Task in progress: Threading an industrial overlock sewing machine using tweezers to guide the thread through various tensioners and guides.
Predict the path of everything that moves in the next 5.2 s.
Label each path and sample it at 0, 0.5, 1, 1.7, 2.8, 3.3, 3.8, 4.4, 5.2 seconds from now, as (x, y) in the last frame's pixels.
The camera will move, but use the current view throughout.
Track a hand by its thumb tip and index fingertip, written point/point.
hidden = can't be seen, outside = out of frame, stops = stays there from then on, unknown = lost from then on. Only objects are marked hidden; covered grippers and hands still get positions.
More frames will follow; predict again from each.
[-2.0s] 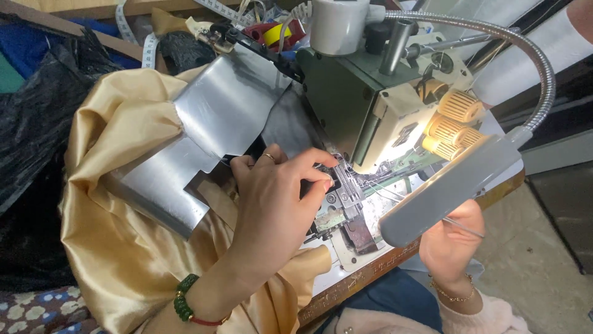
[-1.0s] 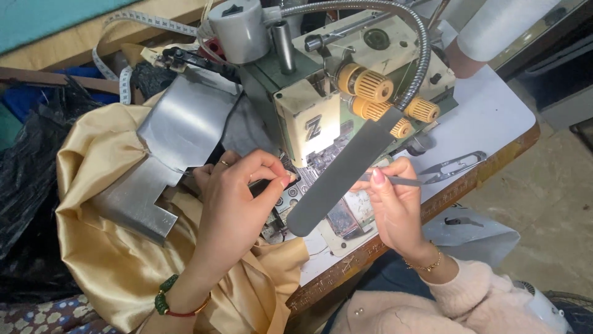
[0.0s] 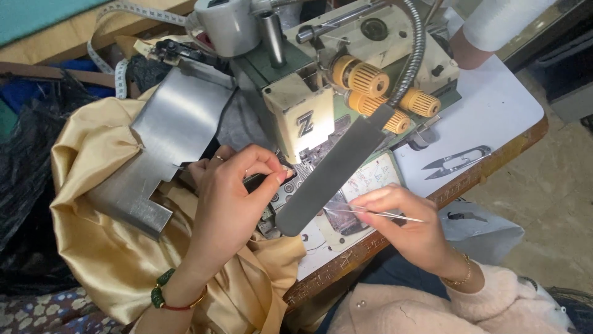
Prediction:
metal tweezers: (378, 213) (386, 169) (386, 171) (386, 167) (385, 168) (389, 172) (389, 171) (392, 169) (403, 169)
left hand: (284, 173)/(278, 178) (281, 168)/(279, 175) (286, 168)/(279, 174) (287, 167)/(280, 173) (288, 167)/(282, 172) (288, 167)/(283, 172) (290, 167)/(283, 170) (288, 168)/(286, 168) (283, 169)/(275, 164)
right hand: (360, 215)/(365, 212) (368, 166)/(365, 162) (371, 164)/(373, 171) (371, 161)/(376, 167) (369, 162)/(374, 174) (372, 164)/(377, 175) (373, 164)/(375, 171) (376, 162)/(381, 168) (382, 159)/(395, 164)

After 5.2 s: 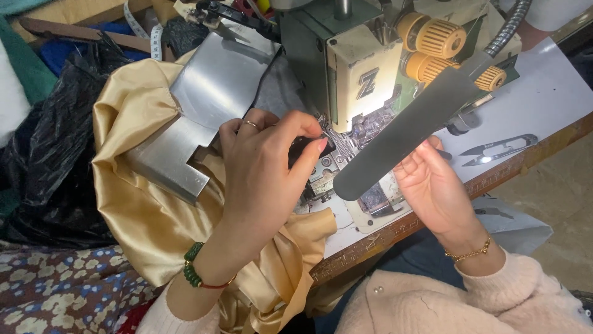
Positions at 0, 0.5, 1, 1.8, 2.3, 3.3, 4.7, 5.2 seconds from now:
metal tweezers: (442, 154) (444, 157) (439, 154) (431, 149) (419, 144) (411, 145) (467, 164) (453, 191)
left hand: (321, 143)/(314, 137) (321, 140)/(313, 138) (336, 142)/(331, 133) (338, 142)/(331, 139) (343, 145)/(338, 142) (334, 149)/(332, 153) (317, 190)/(315, 195) (321, 280)/(339, 280)
right hand: (418, 143)/(433, 148) (420, 145)/(433, 151) (410, 139)/(402, 121) (406, 136)/(403, 128) (405, 134)/(408, 140) (416, 138)/(422, 147) (476, 157)/(473, 163) (386, 186)/(391, 158)

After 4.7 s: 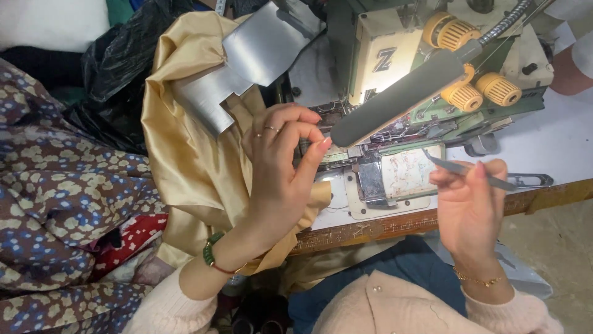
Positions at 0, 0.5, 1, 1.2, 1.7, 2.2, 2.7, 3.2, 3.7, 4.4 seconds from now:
metal tweezers: (468, 172) (445, 189) (419, 208) (465, 262) (420, 263) (393, 182) (427, 209) (418, 214) (420, 224) (395, 228)
white thread: hidden (361, 182) (371, 220) (388, 166) (363, 188) (325, 98) (329, 122) (382, 148) (374, 136) (335, 96)
left hand: (322, 141)/(319, 148) (303, 203)/(317, 211) (237, 299)/(244, 299) (231, 234)/(233, 245) (259, 124)/(275, 131) (294, 88)/(311, 97) (297, 115)/(302, 131) (337, 146)/(336, 153) (338, 100)/(339, 107) (273, 39)/(257, 26)
right hand: (478, 167)/(474, 172) (386, 167)/(396, 142) (395, 179)/(392, 175) (420, 231)/(420, 216) (404, 279)/(383, 239) (418, 141)/(384, 124) (396, 203)/(415, 172) (400, 174)/(413, 171) (404, 189)/(411, 186) (383, 195)/(382, 192)

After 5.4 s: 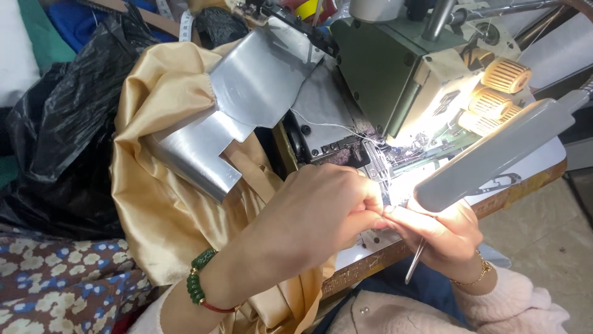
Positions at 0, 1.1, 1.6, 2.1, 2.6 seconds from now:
metal tweezers: (416, 260) (445, 223) (419, 271) (465, 189) (489, 145)
white thread: (378, 167) (368, 149) (357, 159) (363, 172) (422, 245)
left hand: (393, 222)/(338, 221) (345, 170)/(328, 187) (338, 169)/(323, 183) (345, 178)/(330, 191) (342, 228)/(353, 222)
right hand: (392, 218)/(391, 213) (467, 178)/(437, 172) (399, 238)/(399, 225) (496, 179)/(517, 162) (495, 135)/(501, 134)

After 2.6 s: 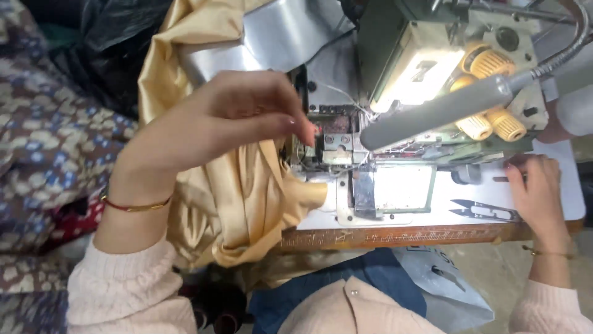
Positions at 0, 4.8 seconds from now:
black thread snips: (485, 211) outside
right hand: (511, 170)/(518, 171) outside

